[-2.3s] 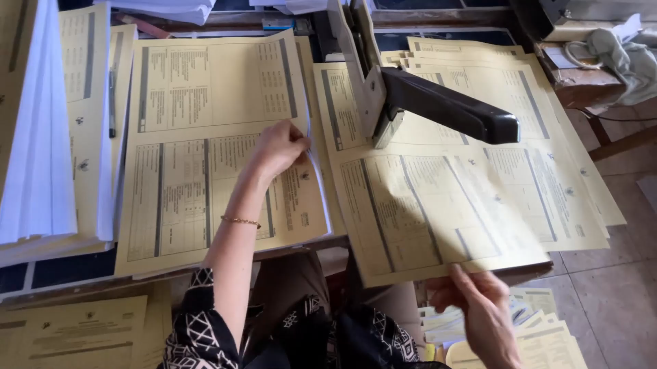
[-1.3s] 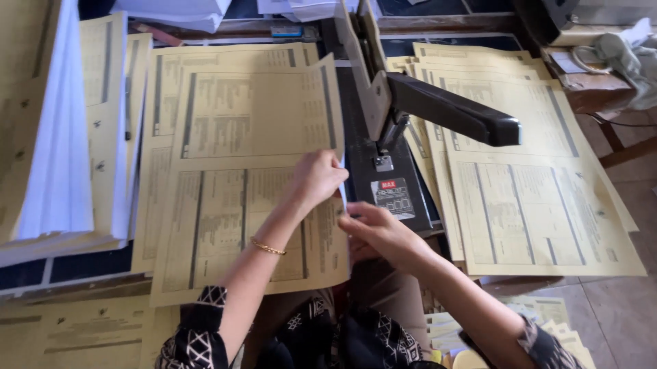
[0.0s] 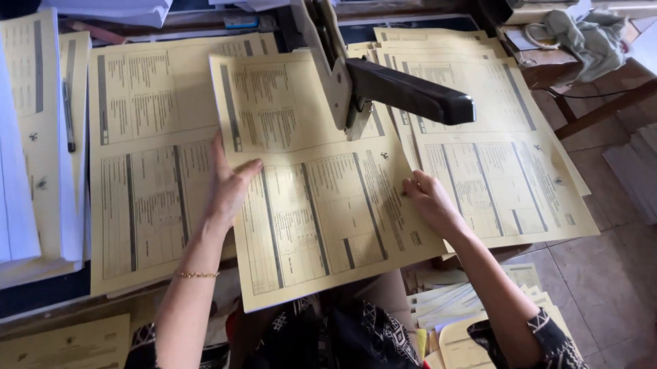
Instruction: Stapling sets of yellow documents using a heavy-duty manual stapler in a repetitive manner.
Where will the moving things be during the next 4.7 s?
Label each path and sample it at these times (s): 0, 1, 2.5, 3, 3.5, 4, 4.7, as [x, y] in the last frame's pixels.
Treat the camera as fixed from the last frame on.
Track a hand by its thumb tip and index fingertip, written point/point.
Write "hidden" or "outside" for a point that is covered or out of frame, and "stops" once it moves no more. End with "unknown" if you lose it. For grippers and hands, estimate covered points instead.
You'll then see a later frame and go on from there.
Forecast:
black lever handle of heavy-duty stapler: [409, 92] [366, 123] [415, 94] [391, 128] [405, 105] [413, 90] [413, 90]
yellow printed document set: [320, 169] [304, 169] [382, 151] [377, 154] [376, 155] [378, 151] [510, 158]
yellow printed document set: [174, 154] [174, 154] [174, 154] [174, 154] [174, 154] [190, 150] [190, 154]
left hand: [264, 161]/[225, 124] [253, 165]/[213, 126] [316, 155]/[295, 114] [314, 155]/[302, 113] [313, 155]/[291, 115] [280, 134]/[268, 125] [277, 143]/[281, 153]
right hand: [400, 182]/[401, 191] [362, 173]/[364, 117] [469, 143]/[481, 137] [384, 151]/[378, 87] [380, 103]/[374, 59] [406, 260]/[402, 289] [585, 223]/[584, 223]

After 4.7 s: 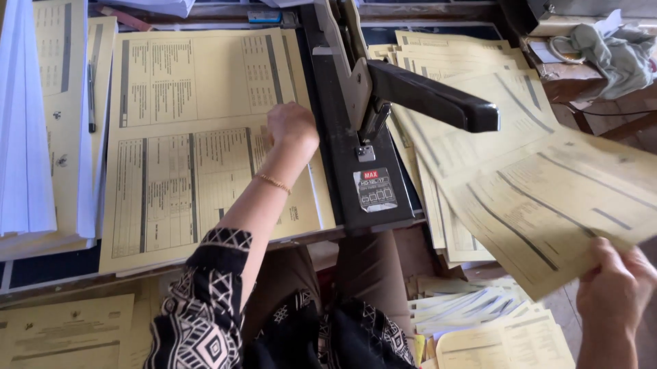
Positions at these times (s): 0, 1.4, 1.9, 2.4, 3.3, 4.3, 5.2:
black lever handle of heavy-duty stapler: [431, 96] [431, 96] [431, 96] [420, 107] [430, 94] [430, 94] [393, 132]
yellow printed document set: [524, 169] [508, 154] stops
yellow printed document set: [207, 141] [293, 187] [324, 169] [326, 164] [324, 163] [395, 155] [389, 157]
left hand: [290, 138]/[293, 148] [243, 192]/[204, 137] [268, 179]/[268, 140] [271, 177]/[268, 139] [266, 173]/[227, 118] [320, 160]/[306, 123] [327, 156]/[313, 119]
right hand: [596, 240]/[595, 240] [371, 204]/[401, 188] [416, 161]/[417, 159] [404, 116]/[405, 77] [436, 122]/[428, 130] [483, 158]/[485, 144] [382, 164]/[385, 102]

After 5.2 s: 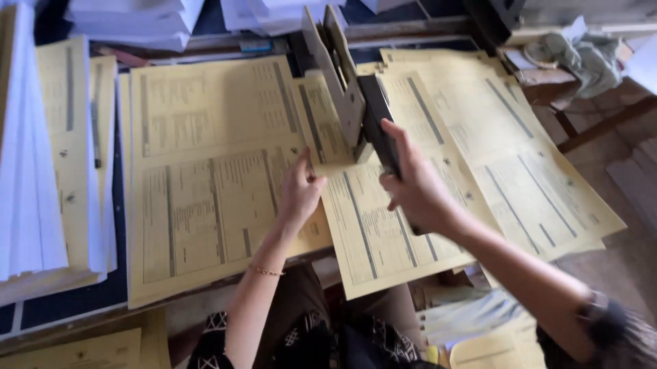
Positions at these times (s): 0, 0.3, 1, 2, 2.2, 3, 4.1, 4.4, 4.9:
black lever handle of heavy-duty stapler: [390, 149] [418, 108] [424, 111] [424, 111] [424, 111] [424, 111] [424, 111] [424, 111] [401, 142]
yellow printed document set: [388, 172] [388, 174] [475, 168] [481, 156] stops
yellow printed document set: [218, 169] [218, 169] [222, 167] [217, 160] [247, 177] [193, 122] [336, 184] stops
left hand: [328, 176]/[312, 141] [323, 179]/[303, 144] [304, 163]/[298, 151] [306, 148]/[301, 150] [186, 191]/[151, 156] [98, 181]/outside [267, 189]/[253, 170] [276, 193]/[242, 169] [274, 189]/[235, 163]
right hand: [383, 180]/[381, 123] [434, 92]/[405, 88] [537, 261]/[525, 268] [291, 183]/[292, 173] [326, 201]/[336, 177] [325, 137]/[323, 101] [401, 173]/[403, 154] [418, 143]/[421, 142] [397, 162]/[386, 104]

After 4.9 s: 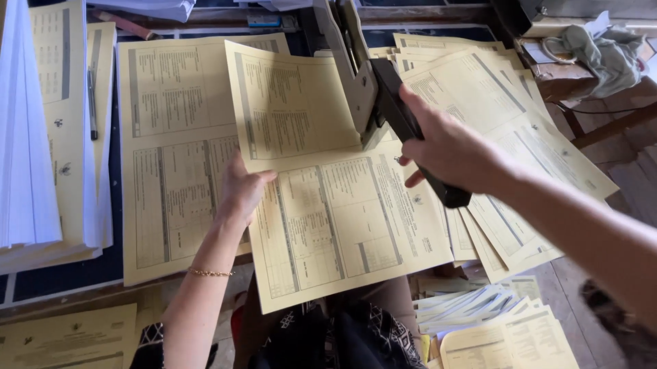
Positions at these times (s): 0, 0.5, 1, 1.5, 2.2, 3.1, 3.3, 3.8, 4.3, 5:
black lever handle of heavy-duty stapler: [416, 131] [429, 111] [434, 98] [434, 98] [434, 98] [406, 135] [437, 96] stops
yellow printed document set: [337, 169] [336, 165] [360, 169] [409, 162] [396, 163] [393, 160] [399, 162] [402, 159] [528, 167] [500, 146]
yellow printed document set: [190, 149] [190, 149] [190, 149] [190, 149] [190, 149] [190, 149] [190, 149] [209, 133] [210, 130] [233, 152]
left hand: [278, 173]/[237, 144] [275, 176]/[238, 148] [288, 176]/[260, 149] [338, 150]/[313, 121] [324, 144]/[312, 118] [331, 143]/[314, 121] [323, 147]/[309, 118] [303, 147]/[302, 137] [321, 137]/[294, 119] [304, 146]/[306, 148]
right hand: [409, 152]/[402, 90] [406, 120]/[392, 70] [428, 188]/[434, 179] [470, 176]/[475, 161] [466, 40]/[446, 40] [398, 161]/[387, 126] [465, 63]/[424, 54] [446, 248]/[431, 270] [596, 257]/[598, 255] [365, 189]/[352, 181]

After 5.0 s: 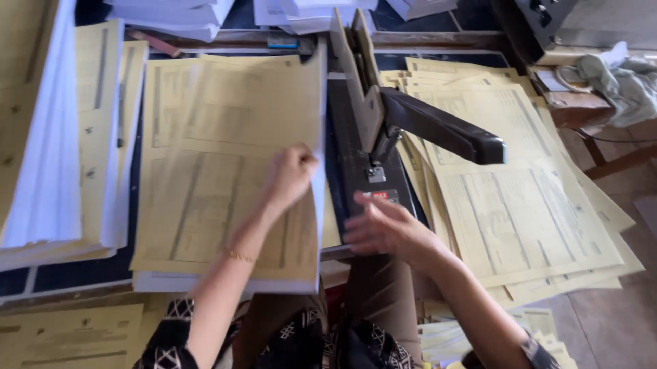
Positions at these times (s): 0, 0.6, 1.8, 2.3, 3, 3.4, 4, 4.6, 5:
black lever handle of heavy-duty stapler: [442, 125] [442, 125] [442, 125] [442, 125] [442, 125] [442, 125] [442, 125] [440, 124] [402, 159]
yellow printed document set: [244, 164] [239, 127] [208, 115] [328, 187] [340, 186] [339, 187] stops
left hand: [313, 162]/[315, 164] [125, 119]/[127, 95] [139, 130]/[114, 113] [283, 185]/[255, 173] [281, 176]/[244, 135] [274, 159]/[239, 131] [269, 169]/[242, 132] [268, 169]/[241, 130] [263, 170]/[242, 128]
right hand: [367, 207]/[356, 198] [336, 140]/[333, 113] [336, 147]/[335, 129] [411, 209]/[413, 178] [419, 191]/[419, 171] [415, 190]/[413, 168] [391, 297]/[383, 259] [423, 105]/[415, 113] [391, 178]/[402, 119]

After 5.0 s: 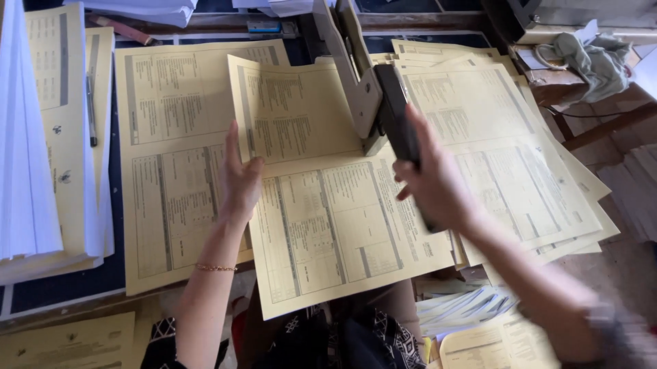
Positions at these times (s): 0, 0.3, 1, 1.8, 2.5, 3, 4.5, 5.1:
black lever handle of heavy-duty stapler: [406, 144] [421, 137] [434, 113] [434, 113] [417, 142] [419, 139] [442, 108] [442, 108]
yellow printed document set: [334, 174] [336, 175] [398, 174] [399, 167] [397, 168] [395, 163] [504, 159] [504, 159]
yellow printed document set: [190, 159] [190, 159] [190, 159] [190, 159] [190, 159] [190, 159] [230, 155] [213, 153]
left hand: [260, 164]/[234, 121] [261, 165]/[234, 120] [326, 154]/[306, 117] [327, 148]/[324, 126] [322, 148]/[321, 123] [325, 150]/[319, 123] [308, 133]/[304, 140] [298, 139]/[296, 133]
right hand: [397, 164]/[405, 103] [402, 145]/[395, 104] [470, 181]/[477, 174] [474, 171]/[475, 169] [406, 170]/[407, 101] [402, 152]/[396, 108] [507, 280]/[510, 300] [330, 204]/[325, 189]

